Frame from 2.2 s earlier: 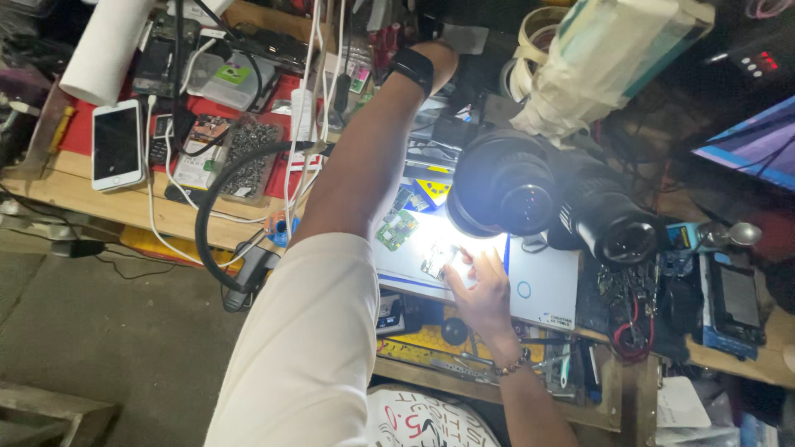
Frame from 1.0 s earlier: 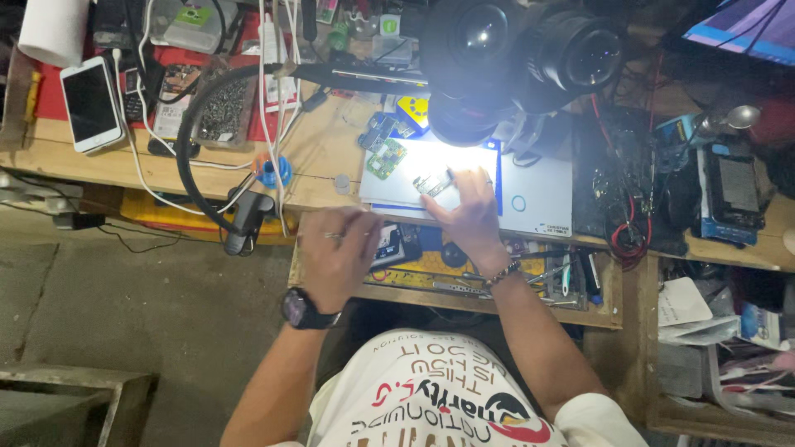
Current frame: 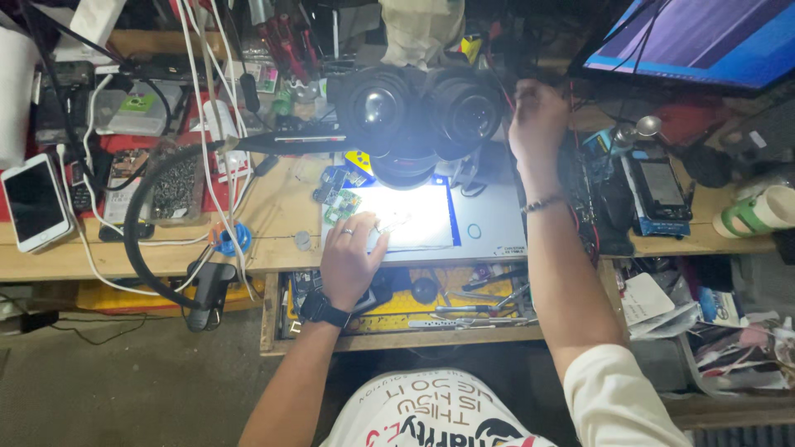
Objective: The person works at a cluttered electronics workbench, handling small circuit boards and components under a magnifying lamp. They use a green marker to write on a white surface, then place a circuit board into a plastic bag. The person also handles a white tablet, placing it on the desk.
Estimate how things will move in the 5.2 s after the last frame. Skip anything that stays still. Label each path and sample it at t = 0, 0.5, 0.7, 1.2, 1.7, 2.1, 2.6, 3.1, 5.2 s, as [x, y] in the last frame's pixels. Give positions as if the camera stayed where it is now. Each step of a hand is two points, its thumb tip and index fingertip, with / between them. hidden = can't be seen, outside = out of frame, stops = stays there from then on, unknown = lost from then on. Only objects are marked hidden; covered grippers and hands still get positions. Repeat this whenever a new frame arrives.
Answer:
green-handled soldering iron: hidden [532, 60] [571, 58] [615, 48] [619, 55] [600, 67] [580, 61] [590, 116] hidden
left hand: [384, 235]/[375, 218] [383, 235]/[373, 221] [383, 234]/[373, 220] [379, 232]/[371, 220] [484, 227]/[485, 209] [527, 196]/[525, 191] [542, 193]/[536, 190] [542, 182]/[540, 173] [543, 237]/[550, 211]
right hand: [526, 91]/[519, 86] [509, 50]/[501, 54] [542, 48]/[551, 53] [595, 37]/[587, 40] [609, 39]/[600, 37] [582, 55]/[576, 43] [584, 65]/[572, 46] [633, 141]/[607, 108] unknown

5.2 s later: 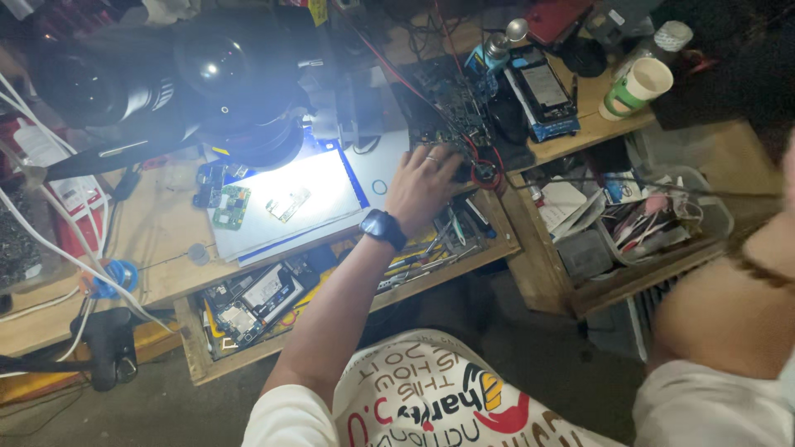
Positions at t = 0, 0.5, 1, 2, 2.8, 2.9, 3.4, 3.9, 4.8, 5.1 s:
green-handled soldering iron: hidden hidden hidden [417, 21] [512, 4] [496, 15] [386, 192] [354, 194] [347, 204] [340, 201]
small notched circuit board with metal shields: [287, 205] [287, 205] [287, 205] [287, 205] [287, 205] [287, 205] [288, 198] [286, 197] [282, 187] [280, 193]
left hand: [459, 185]/[459, 156] [470, 179]/[473, 169] [438, 182]/[446, 160] [263, 322]/[254, 307] [265, 309]/[244, 298] [263, 293]/[243, 283] [288, 209]/[270, 196] [281, 205]/[265, 188] [278, 208]/[265, 193] [281, 207]/[265, 197]

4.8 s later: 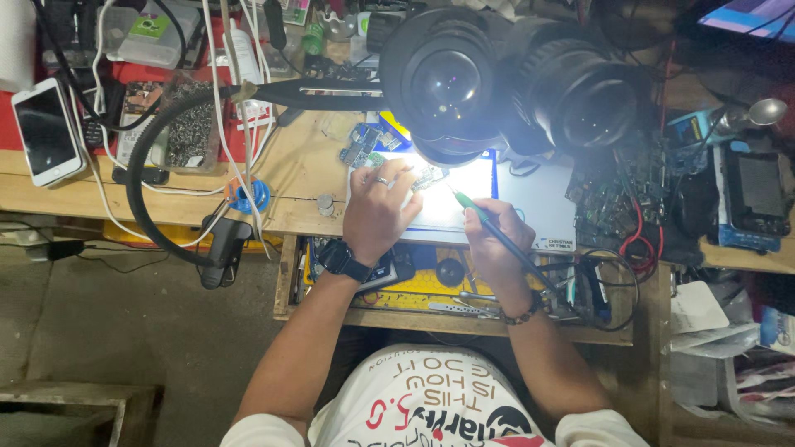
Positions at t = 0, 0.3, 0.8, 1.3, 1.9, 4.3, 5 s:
green-handled soldering iron: [482, 217] [479, 213] [482, 208] [474, 206] [485, 209] [672, 71] [592, 19]
white plastic bag with contents: hidden hidden hidden hidden outside [58, 323] [285, 300]
left hand: [418, 195]/[414, 177] [421, 195]/[412, 181] [425, 193]/[415, 185] [427, 194]/[415, 186] [429, 200]/[418, 186] outside [250, 316]/[254, 299]
right hand: [470, 211]/[478, 202] [463, 208]/[473, 195] [466, 201]/[475, 192] [458, 200]/[467, 190] [468, 204]/[475, 195] [647, 59]/[655, 53] [575, 23]/[576, 21]

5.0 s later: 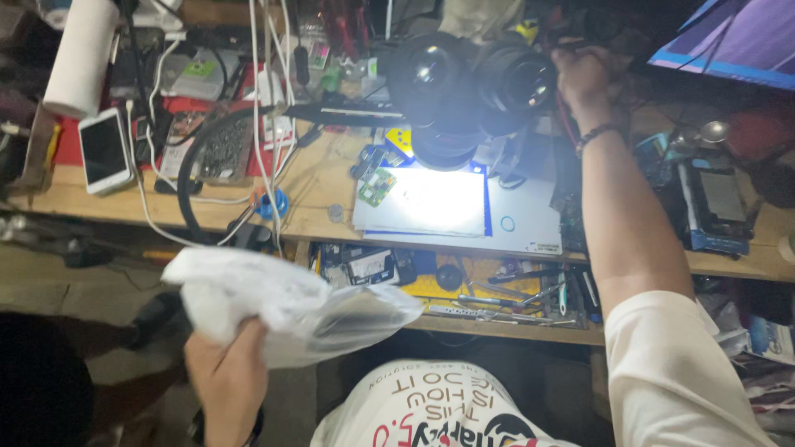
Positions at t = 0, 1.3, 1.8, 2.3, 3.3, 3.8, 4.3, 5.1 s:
white plastic bag with contents: [292, 308] [389, 260] [443, 271] [424, 259] [375, 224] [396, 226] [402, 212] [391, 217]
left hand: [260, 320]/[264, 303] [382, 261]/[381, 255] [451, 283]/[457, 270] unknown
right hand: [559, 56]/[560, 55] [419, 298]/[423, 270] outside outside [430, 225]/[424, 216] [458, 221]/[452, 215] [464, 197]/[461, 186] [410, 208]/[409, 186]

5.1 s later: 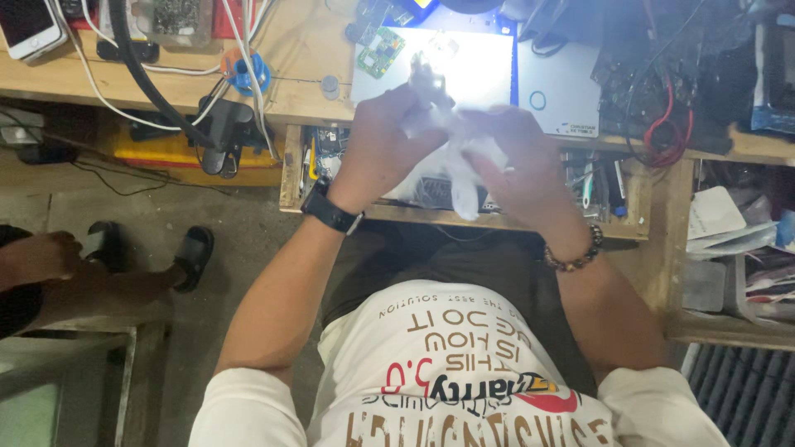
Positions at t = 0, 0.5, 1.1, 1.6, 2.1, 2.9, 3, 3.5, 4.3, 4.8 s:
white plastic bag with contents: [445, 155] [447, 166] [463, 158] [446, 153] [452, 155] [451, 179] [455, 181] [447, 189] [458, 179] [464, 180]
left hand: [441, 130]/[425, 108] [433, 176]/[416, 158] [433, 190]/[427, 178] [371, 139]/[374, 126] [391, 180]/[399, 176] [396, 199]/[395, 180] [398, 207]/[396, 183] [384, 191]/[397, 180] [408, 167]/[406, 165] [404, 179]/[406, 173]
right hand: [476, 146]/[477, 117] [480, 179]/[480, 167] [476, 198]/[479, 186] [544, 130]/[545, 124] [515, 143]/[516, 137] [544, 254]/[540, 237] [523, 251]/[526, 218] [505, 163]/[499, 151] [492, 227]/[483, 214] [468, 198]/[477, 167]

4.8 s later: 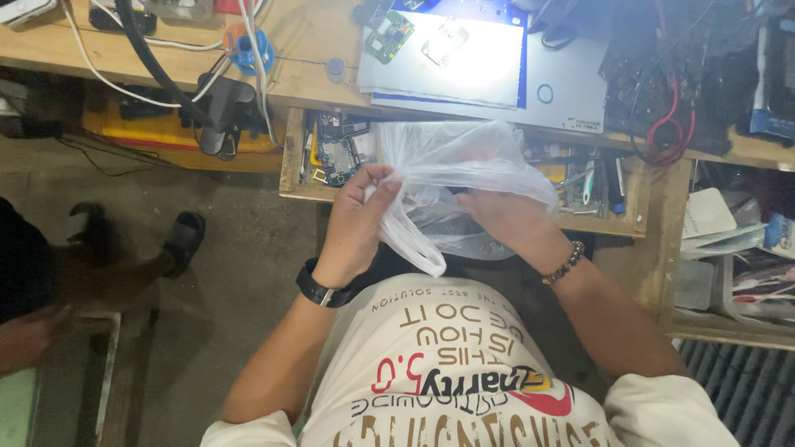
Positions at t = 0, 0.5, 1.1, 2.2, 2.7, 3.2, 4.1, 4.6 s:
white plastic bag with contents: [457, 184] [469, 189] [468, 186] [471, 200] [459, 202] [458, 205] [448, 205] [439, 173]
small notched circuit board with metal shields: [445, 42] [445, 42] [445, 42] [445, 42] [445, 42] [412, 35] outside outside
narrow green circuit board: hidden hidden hidden [526, 112] [466, 87] hidden hidden [479, 76]
left hand: [396, 182]/[399, 176] [419, 198]/[411, 178] [421, 196]/[417, 182] [422, 219]/[418, 214] [419, 228]/[399, 237] [419, 231]/[403, 239] [417, 244]/[400, 242] [450, 223]/[435, 211]
right hand: [460, 202]/[470, 171] [464, 200]/[470, 179] [470, 198]/[465, 183] [540, 133]/[549, 129] [461, 75]/[475, 58] [416, 71]/[440, 28] [335, 50]/outside [459, 243]/[458, 162]

